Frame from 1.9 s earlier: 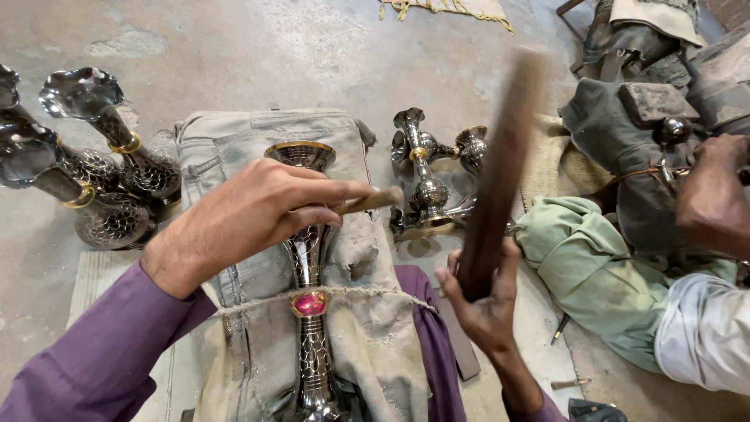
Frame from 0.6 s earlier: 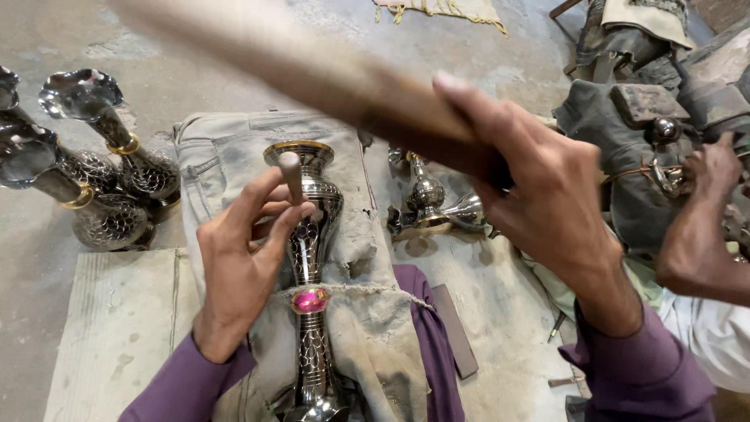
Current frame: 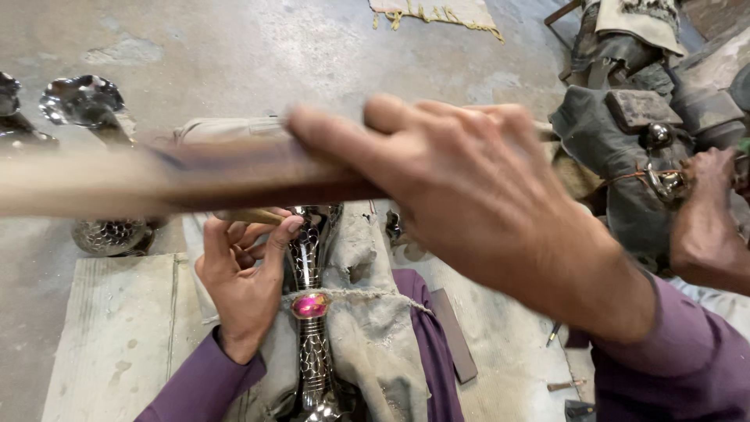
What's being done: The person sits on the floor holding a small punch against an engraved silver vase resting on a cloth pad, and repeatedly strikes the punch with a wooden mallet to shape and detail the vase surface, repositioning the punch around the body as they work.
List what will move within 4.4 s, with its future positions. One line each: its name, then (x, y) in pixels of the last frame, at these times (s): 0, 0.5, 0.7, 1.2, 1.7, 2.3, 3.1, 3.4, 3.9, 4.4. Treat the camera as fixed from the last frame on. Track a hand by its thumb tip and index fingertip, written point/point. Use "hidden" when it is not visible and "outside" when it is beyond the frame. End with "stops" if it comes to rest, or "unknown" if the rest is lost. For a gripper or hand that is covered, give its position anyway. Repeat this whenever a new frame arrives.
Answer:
flat wooden mallet stick: (240, 173) (261, 153) (280, 185) (249, 202) (280, 131) (290, 136) (338, 91) (377, 164) (399, 171) (442, 171)
small metal punch: (260, 216) (254, 214) (273, 225) (275, 216) (278, 205) (283, 206) (309, 202) (310, 205) (330, 200) (323, 183)
left hand: (289, 221)/(254, 199) (290, 219)/(252, 211) (287, 223)/(251, 207) (289, 225)/(265, 208) (303, 215)/(272, 191) (303, 216)/(276, 191) (311, 218)/(300, 181) (314, 218)/(302, 187) (320, 221)/(318, 180) (314, 212)/(325, 159)
right hand: (367, 153)/(304, 116) (390, 183)/(351, 97) (385, 140)/(329, 111) (318, 118)/(256, 85) (424, 113)/(391, 80) (406, 130)/(390, 83) (444, 166)/(436, 119) (465, 161)/(453, 136) (483, 189)/(467, 158) (442, 238)/(460, 209)

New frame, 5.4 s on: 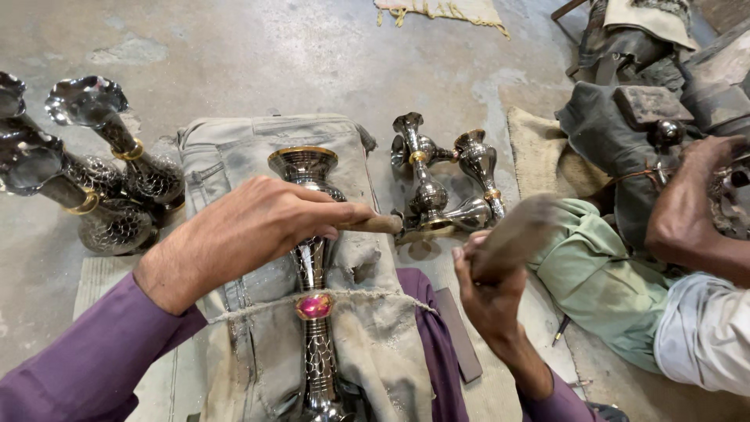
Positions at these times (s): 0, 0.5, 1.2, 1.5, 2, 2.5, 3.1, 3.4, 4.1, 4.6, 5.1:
flat wooden mallet stick: (510, 244) (459, 230) (504, 267) (491, 286) (431, 258) (443, 238) (484, 177) (441, 181) (392, 72) (363, 110) (287, 116)
small metal punch: (366, 224) (366, 210) (378, 239) (378, 245) (368, 239) (367, 232) (336, 198) (333, 199) (269, 182) (257, 188) (255, 199)
left hand: (331, 234)/(372, 215) (335, 230)/(374, 199) (333, 226)/(397, 219) (334, 228)/(395, 227) (327, 225)/(385, 222) (319, 225)/(377, 219) (317, 221)/(339, 182) (312, 221)/(330, 176) (287, 203)/(263, 161) (289, 203)/(251, 177) (290, 210)/(247, 188)
right hand: (457, 250)/(477, 233) (448, 259)/(468, 238) (451, 270)/(474, 256) (447, 271)/(459, 262) (448, 275)/(455, 257) (461, 264)/(470, 242) (478, 231)/(509, 191) (499, 202)/(496, 164) (458, 130)/(420, 88) (462, 142)/(403, 69) (418, 117)/(344, 59)

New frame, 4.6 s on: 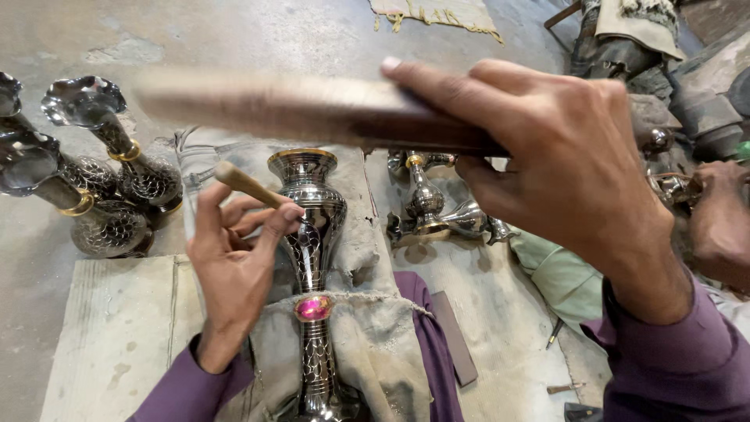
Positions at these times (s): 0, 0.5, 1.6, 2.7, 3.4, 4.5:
flat wooden mallet stick: (363, 114) (292, 118) (305, 120) (433, 189) (430, 174) (462, 190)
small metal punch: (255, 190) (253, 201) (263, 201) (328, 207) (307, 198) (318, 205)
left hand: (287, 205)/(250, 179) (289, 212)/(245, 190) (296, 218)/(256, 191) (307, 229)/(323, 185) (303, 222)/(309, 173) (304, 229)/(317, 179)
right hand: (461, 146)/(404, 73) (421, 121)/(349, 63) (401, 120)/(345, 67) (490, 205)/(475, 157) (487, 205)/(477, 146) (489, 215)/(493, 170)

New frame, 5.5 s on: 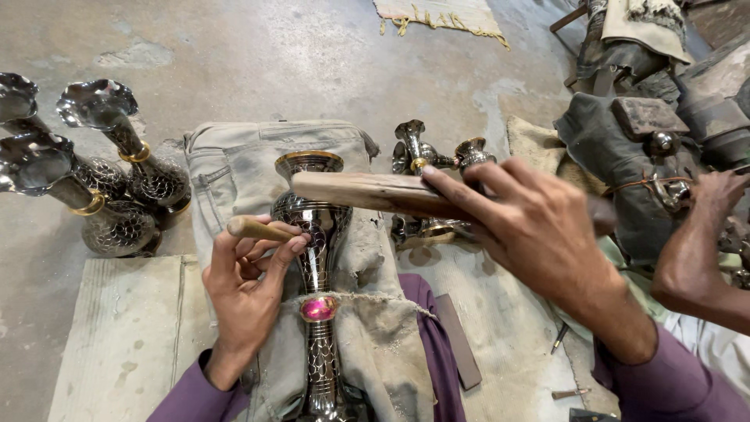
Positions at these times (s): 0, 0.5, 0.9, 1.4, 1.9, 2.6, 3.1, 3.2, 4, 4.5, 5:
flat wooden mallet stick: (434, 197) (324, 168) (394, 174) (338, 198) (409, 175) (391, 169) (308, 203) (396, 198) (497, 264) (469, 237) (453, 241)
small metal punch: (265, 231) (264, 230) (268, 229) (295, 224) (323, 218) (270, 226) (273, 229) (274, 230) (229, 206) (265, 170) (361, 165)
left hand: (293, 243)/(266, 216) (290, 241)/(265, 216) (295, 237)/(262, 220) (294, 241)/(265, 219) (313, 241)/(315, 210) (293, 239)/(265, 207) (294, 240)/(261, 223) (294, 240)/(263, 222) (253, 230)/(223, 180) (292, 207)/(257, 141) (342, 193)/(367, 155)
right hand: (455, 229)/(432, 177) (411, 158)/(352, 129) (419, 170)/(338, 138) (415, 174)/(358, 164) (469, 197)/(471, 134) (452, 178)/(437, 133) (372, 181)/(307, 135) (425, 193)/(352, 156) (394, 325)/(405, 311) (442, 298)/(450, 255) (434, 289)/(450, 254)

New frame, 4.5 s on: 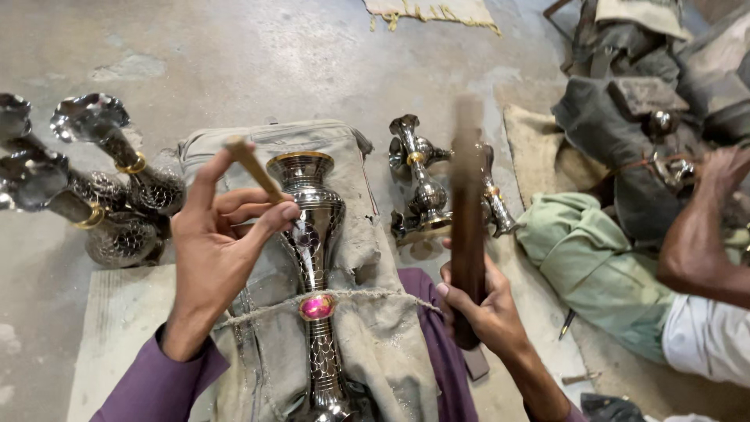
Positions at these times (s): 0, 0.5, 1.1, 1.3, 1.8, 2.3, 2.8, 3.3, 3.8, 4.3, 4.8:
flat wooden mallet stick: (468, 229) (452, 234) (471, 202) (458, 200) (460, 195) (445, 186) (450, 169) (459, 157) (449, 164) (435, 188) (438, 192)
small metal punch: (258, 173) (354, 162) (366, 178) (366, 177) (364, 171) (354, 166) (348, 167) (341, 176) (335, 192) (336, 195) (329, 194)
left hand: (286, 208)/(248, 145) (337, 191)/(359, 152) (341, 202)/(371, 171) (341, 200)/(369, 168) (343, 196)/(365, 160) (335, 192)/(356, 157) (332, 193)/(348, 151) (323, 205)/(334, 163) (323, 215)/(327, 173) (323, 218)/(327, 176) (319, 220)/(322, 179)
right hand: (443, 291)/(450, 247) (436, 282)/(451, 246) (457, 254)/(477, 208) (468, 250)/(484, 196) (461, 244)/(472, 185) (466, 232)/(469, 176) (479, 217)/(480, 154) (480, 218)/(491, 156) (483, 208)/(480, 167) (474, 214)/(465, 170) (490, 220)/(465, 171)

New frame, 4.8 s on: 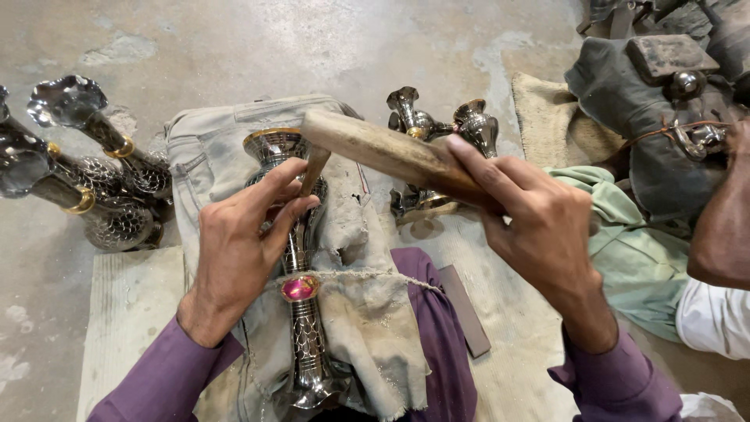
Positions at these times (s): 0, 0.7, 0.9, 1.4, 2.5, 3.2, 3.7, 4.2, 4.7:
flat wooden mallet stick: (431, 168) (463, 242) (443, 204) (418, 214) (487, 60) (391, 106) (408, 95) (338, 66) (387, 63)
small metal punch: (313, 172) (271, 125) (330, 152) (364, 185) (311, 145) (279, 157) (264, 158) (260, 167) (291, 148)
left hand: (305, 200)/(303, 157) (289, 172)/(277, 119) (318, 182)/(332, 140) (327, 205)/(365, 176) (308, 178)/(308, 130) (296, 180)/(276, 139) (294, 179)/(261, 145) (294, 183)/(254, 157) (300, 176)/(282, 134)
right hand: (487, 196)/(458, 145) (389, 295)/(402, 265) (416, 272)/(422, 227) (433, 261)/(438, 209) (476, 143)/(511, 70) (470, 115)/(433, 66) (457, 93)/(405, 46) (442, 83)/(365, 15) (464, 93)/(424, 14)

